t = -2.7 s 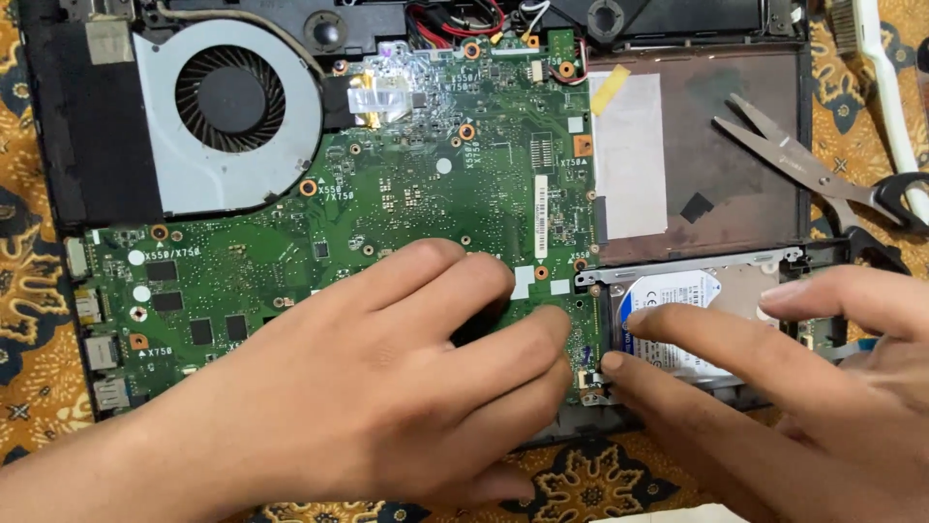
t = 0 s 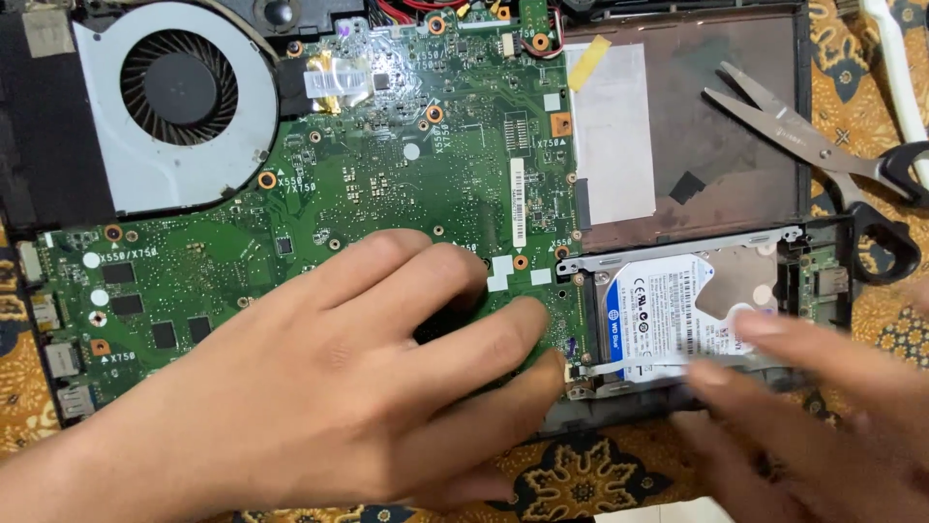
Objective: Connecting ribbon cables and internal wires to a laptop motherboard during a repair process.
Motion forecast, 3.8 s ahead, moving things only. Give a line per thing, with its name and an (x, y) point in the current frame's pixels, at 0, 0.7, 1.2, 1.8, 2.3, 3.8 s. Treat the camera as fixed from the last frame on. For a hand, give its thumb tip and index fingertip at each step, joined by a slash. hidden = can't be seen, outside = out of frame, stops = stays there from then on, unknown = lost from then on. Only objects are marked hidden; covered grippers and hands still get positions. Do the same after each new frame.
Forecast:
left hand: (544, 451)/(526, 364) (519, 486)/(520, 342) (522, 437)/(528, 367) (522, 505)/(526, 382) (515, 506)/(527, 383) (509, 503)/(530, 388)
right hand: (696, 425)/(701, 359) (748, 371)/(827, 272) (749, 373)/(835, 295) (742, 363)/(838, 297) (745, 361)/(833, 304) (740, 356)/(828, 297)

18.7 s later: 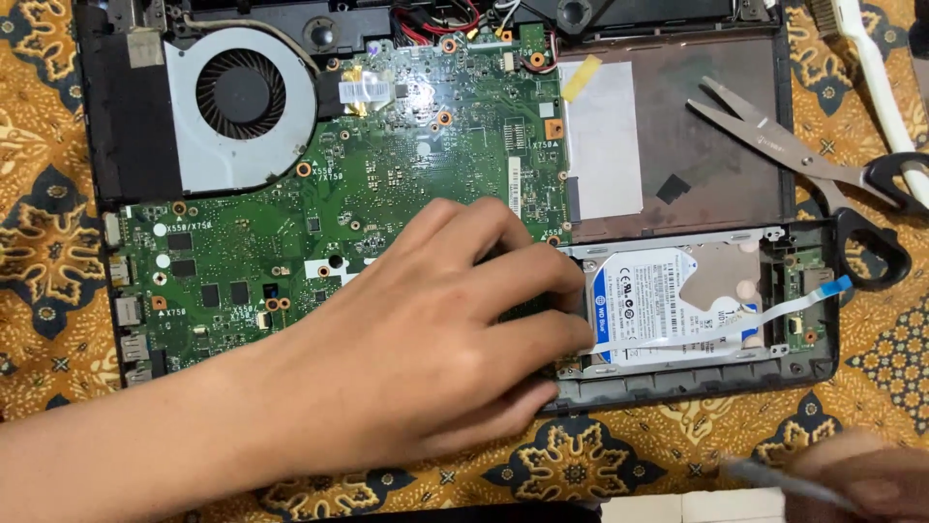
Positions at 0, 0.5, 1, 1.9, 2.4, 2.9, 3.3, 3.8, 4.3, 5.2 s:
white ribbon cable with blue tip: (726, 330) (720, 330) (710, 329) (715, 335) (731, 331) (744, 343) (777, 314) (752, 338) stops
thin metal pry tool: (784, 482) (651, 427) (625, 418) (614, 423) (815, 468) outside outside outside outside outside
left hand: (559, 383)/(577, 333) (534, 385)/(581, 334) (526, 391)/(563, 341) (538, 384)/(576, 347) (550, 374)/(584, 342) (648, 389)/(685, 314) (827, 328)/(828, 295) (765, 348)/(807, 320) (724, 339)/(785, 311) (736, 336)/(765, 312)
right hand: (805, 522)/outside (714, 449)/(671, 480) (648, 472)/(653, 428) (643, 477)/(640, 428) (872, 486)/(863, 485) outside (817, 332)/outside (833, 318)/outside (825, 322)/(890, 363) (832, 324)/(850, 343)

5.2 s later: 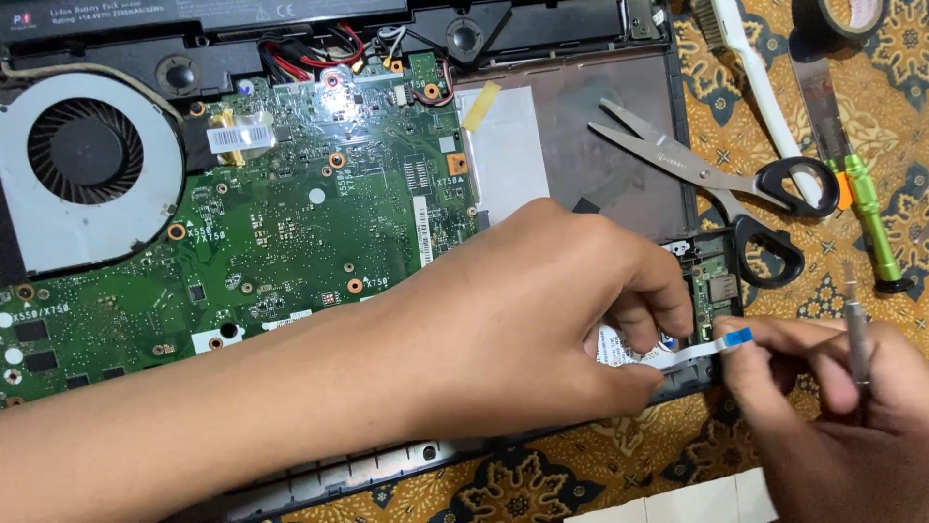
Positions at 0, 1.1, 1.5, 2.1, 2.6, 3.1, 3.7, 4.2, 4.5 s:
white ribbon cable with blue tip: (665, 360) (675, 360) (667, 361) (634, 374) (634, 374) (633, 377) (625, 381) (623, 374) (602, 387)
thin metal pry tool: (858, 341) (821, 334) (819, 302) (818, 264) (793, 273) stops
left hand: (645, 380)/(672, 347) (642, 350)/(673, 359) (626, 336)/(670, 342) (450, 366)/(497, 350) (442, 429)/(479, 383) (429, 422)/(457, 373) (428, 420)/(454, 374) (418, 410)/(473, 397) (418, 415)/(482, 401)
right hand: (740, 332)/(756, 350) (725, 362)/(736, 345) (800, 323)/(812, 352) (827, 306)/(838, 296) (681, 396)/(773, 288) (627, 391)/(653, 300) (601, 390)/(618, 319) (655, 409)/(722, 325) (705, 374)/(767, 317)

